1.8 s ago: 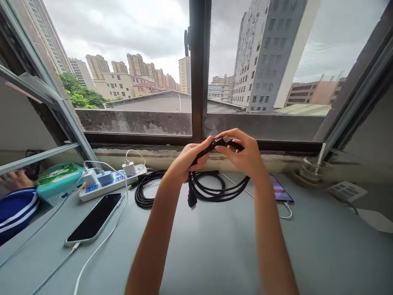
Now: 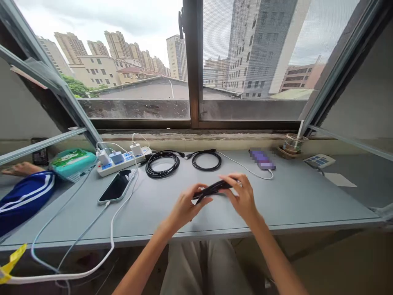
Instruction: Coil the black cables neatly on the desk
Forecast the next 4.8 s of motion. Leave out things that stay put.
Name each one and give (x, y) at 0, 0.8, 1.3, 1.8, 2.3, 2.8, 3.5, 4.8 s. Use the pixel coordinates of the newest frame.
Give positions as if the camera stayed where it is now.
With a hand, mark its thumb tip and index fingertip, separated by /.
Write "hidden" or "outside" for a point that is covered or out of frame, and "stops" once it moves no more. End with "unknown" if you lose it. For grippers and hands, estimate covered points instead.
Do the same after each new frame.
black HDMI cable: (212, 191) (205, 165) (204, 159) stops
black HDMI cable: (163, 164) (163, 164) (163, 164) (163, 164) (159, 160) (138, 142) (156, 140) (111, 100)
left hand: (211, 198)/(210, 192) (201, 159)/(196, 162) (196, 164)/(196, 159) (177, 170)/(173, 170) (161, 157)/(162, 158) (127, 147)/(131, 150) (162, 154)/(164, 160) (136, 95)/(154, 112)
right hand: (221, 188)/(218, 177) (217, 157)/(215, 155) (217, 154)/(218, 153) (222, 154)/(222, 152) (207, 174)/(203, 176) (206, 175)/(203, 176) (194, 193)/(192, 178) (184, 145)/(180, 144)

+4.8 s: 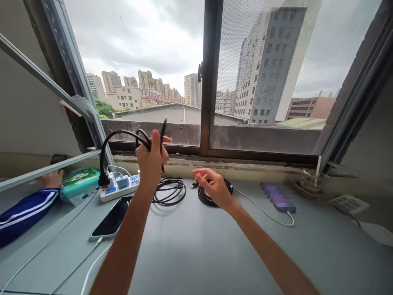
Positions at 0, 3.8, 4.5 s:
black HDMI cable: (138, 147) (246, 202) (202, 172)
left hand: (159, 130)/(171, 144) (271, 186)/(282, 200) (224, 151)/(233, 157)
right hand: (197, 177)/(192, 174) (268, 216)/(264, 218) (211, 193)/(208, 192)

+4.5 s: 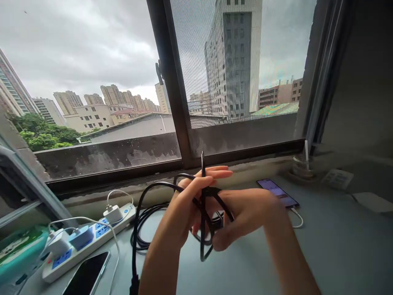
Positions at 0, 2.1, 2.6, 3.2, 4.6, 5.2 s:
black HDMI cable: (187, 213) (191, 197) (227, 205) (219, 181) (226, 184) (197, 173)
right hand: (207, 254)/(203, 241) (196, 215)/(188, 171) (229, 174)/(223, 167) (227, 163)/(234, 139) (214, 177)/(207, 157) (207, 164)/(210, 149)

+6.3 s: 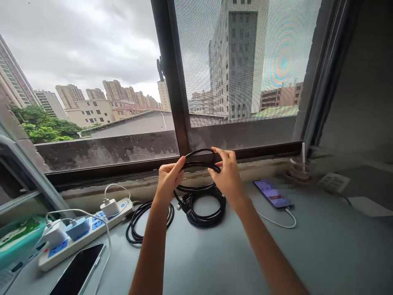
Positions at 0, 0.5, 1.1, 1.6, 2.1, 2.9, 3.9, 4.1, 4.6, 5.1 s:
black HDMI cable: (199, 172) (193, 169) (190, 172) (187, 175) (188, 180) (212, 179) (210, 203) stops
left hand: (186, 157)/(172, 180) (168, 154)/(163, 183) (155, 154)/(161, 185) (143, 156)/(155, 189) (149, 150)/(147, 189) (200, 166)/(193, 182) (199, 205)/(193, 195) (205, 204)/(197, 195) (207, 204)/(197, 195) (209, 203)/(198, 194)
right hand: (211, 167)/(211, 149) (205, 161)/(206, 160) (193, 170)/(198, 171) (194, 174)/(197, 172) (196, 182)/(188, 153) (226, 150)/(221, 152) (218, 194)/(221, 190) stops

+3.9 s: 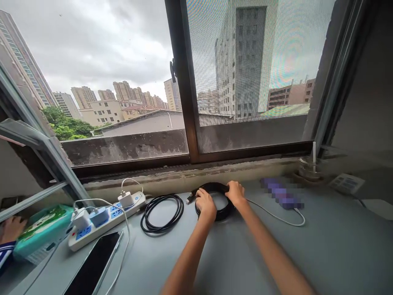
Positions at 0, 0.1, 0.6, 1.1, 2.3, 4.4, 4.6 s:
black HDMI cable: (162, 214) (162, 214) (162, 214) (162, 214) (162, 214) (168, 211) (161, 206)
left hand: (206, 200)/(200, 190) (211, 200)/(204, 191) (214, 199)/(204, 191) (216, 199)/(205, 190) (226, 196)/(226, 194) (194, 198)/(189, 195) (184, 195)/(183, 188)

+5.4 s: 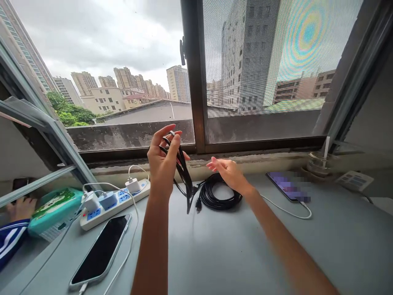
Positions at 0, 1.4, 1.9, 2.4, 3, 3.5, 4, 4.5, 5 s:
black HDMI cable: (178, 168) (217, 165) (235, 168) hidden (274, 212) (269, 191) (251, 184) (228, 171) (236, 185)
left hand: (181, 136)/(175, 127) (110, 139)/(106, 118) (118, 143)/(134, 130) (123, 138)/(147, 122) (237, 150)/(245, 141) (224, 177)/(220, 149) (157, 137)/(158, 160) (111, 127)/(133, 163) (180, 130)/(176, 163)

